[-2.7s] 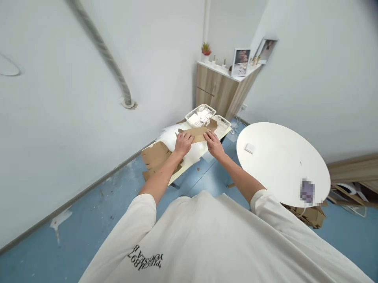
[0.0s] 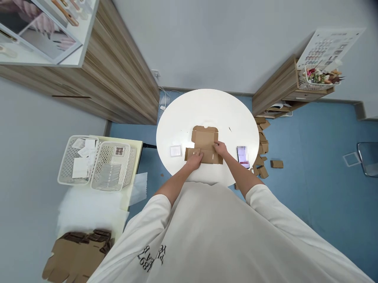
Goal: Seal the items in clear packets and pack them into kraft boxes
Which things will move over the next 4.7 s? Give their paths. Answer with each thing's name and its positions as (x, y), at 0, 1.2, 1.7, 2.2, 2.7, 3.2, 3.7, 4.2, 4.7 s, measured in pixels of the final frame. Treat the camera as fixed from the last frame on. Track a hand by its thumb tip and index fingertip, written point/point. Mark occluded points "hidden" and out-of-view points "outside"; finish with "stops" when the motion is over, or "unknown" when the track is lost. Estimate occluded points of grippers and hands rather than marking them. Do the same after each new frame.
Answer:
left hand: (198, 163)/(203, 156) (187, 161)/(184, 153) (195, 162)/(194, 156) (194, 164)/(197, 158) (194, 164)/(195, 160) (195, 162)/(199, 151) (194, 165)/(200, 152) stops
right hand: (214, 144)/(213, 143) (206, 163)/(208, 148) (206, 163)/(208, 148) (206, 164)/(208, 149) (206, 164)/(208, 148) (206, 163)/(208, 149) (220, 161)/(222, 156) (211, 158)/(215, 156) (210, 164)/(211, 160)

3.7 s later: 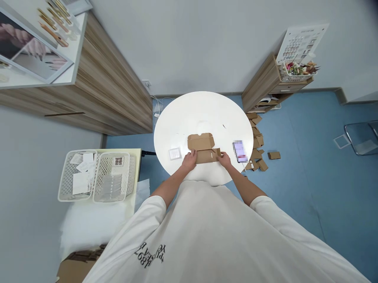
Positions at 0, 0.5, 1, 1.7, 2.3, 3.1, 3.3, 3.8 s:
small white wrapped packet: (175, 153) (175, 153) (175, 153) (175, 153) (175, 153) (175, 150) (187, 147) hidden
left hand: (194, 165)/(198, 151) (196, 166)/(198, 151) (195, 166)/(198, 151) (195, 166)/(198, 151) (191, 159)/(191, 150) (176, 154)/(174, 153) (186, 153)/(186, 149) unknown
right hand: (218, 157)/(220, 153) (210, 156)/(213, 153) (209, 161)/(210, 157) (206, 163)/(209, 154) (208, 163)/(207, 150) stops

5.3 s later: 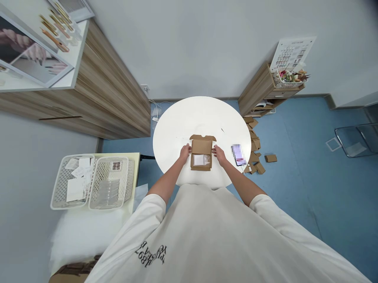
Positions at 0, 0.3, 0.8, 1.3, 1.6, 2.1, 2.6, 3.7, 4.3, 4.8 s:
left hand: (188, 144)/(191, 148) (185, 142)/(192, 146) (185, 140)/(191, 144) (190, 155)/(190, 153) (191, 164)/(190, 157) (188, 161)/(186, 156) (191, 159)/(189, 155) (192, 154)/(193, 150) stops
right hand: (216, 145)/(212, 146) (220, 143)/(211, 147) (217, 141)/(209, 145) (208, 153)/(207, 152) (207, 162)/(207, 156) (207, 165)/(206, 156) (208, 165)/(207, 156) (209, 152)/(209, 148) stops

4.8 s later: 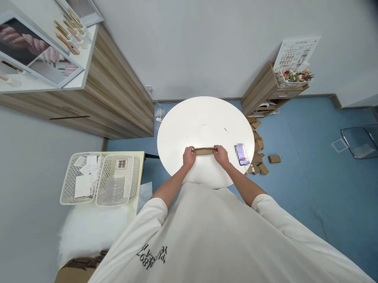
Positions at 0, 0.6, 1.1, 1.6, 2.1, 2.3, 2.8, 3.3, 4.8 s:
brown kraft mailer box: (204, 151) (204, 151) (203, 150) (203, 149) (202, 151) (203, 151) (201, 154) (201, 156) (289, 151)
left hand: (194, 152)/(195, 149) (194, 153)/(195, 150) (193, 152)/(195, 148) (193, 152)/(196, 148) (193, 153)/(194, 148) (191, 151)/(191, 148) (191, 158)/(191, 152) (191, 162)/(193, 155) (279, 160)/(275, 149)
right hand: (215, 150)/(213, 147) (215, 151)/(212, 147) (215, 152)/(212, 147) (215, 152)/(212, 147) (211, 159)/(212, 148) (214, 152)/(217, 145) (211, 154)/(213, 150) unknown

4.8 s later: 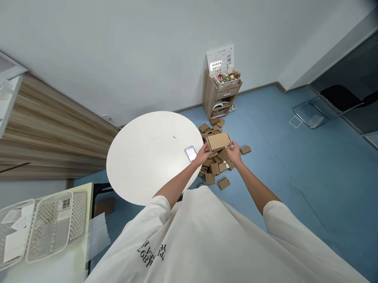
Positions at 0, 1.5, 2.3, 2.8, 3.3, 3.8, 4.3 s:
left hand: (211, 154)/(208, 144) (181, 169)/(178, 162) (107, 219)/(108, 211) (77, 239)/(77, 231) (50, 247)/(50, 239) (33, 251)/(31, 237) (33, 253)/(34, 237)
right hand: (225, 148)/(230, 142) (192, 162)/(191, 159) (120, 208)/(121, 202) (89, 222)/(91, 218) (61, 229)/(63, 227) (47, 230)/(45, 229) (49, 228)/(50, 227)

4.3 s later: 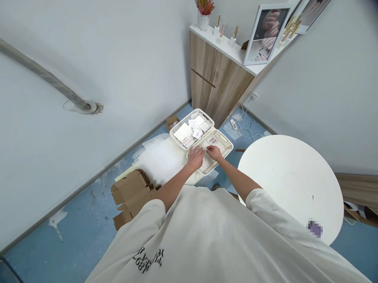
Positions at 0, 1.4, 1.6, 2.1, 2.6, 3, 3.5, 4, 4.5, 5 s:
small clear plastic case: (203, 153) (261, 179) (270, 192) (278, 205) (278, 204) (282, 206) (281, 207) (281, 205) (281, 206) (279, 204)
left hand: (201, 160)/(207, 151) (255, 184)/(259, 177) (266, 198)/(268, 190) (274, 210)/(274, 204) (272, 207)/(273, 203) (277, 210)/(278, 203) (277, 203)/(278, 201) (277, 203)/(278, 201) (279, 204)/(278, 200) (276, 204)/(275, 199)
right hand: (207, 151)/(206, 149) (268, 187)/(267, 182) (275, 201)/(275, 196) (283, 215)/(279, 212) (283, 217)/(281, 209) (287, 217)/(285, 209) (289, 213)/(284, 209) (286, 212)/(282, 208) (286, 212)/(282, 211) (283, 214)/(280, 208)

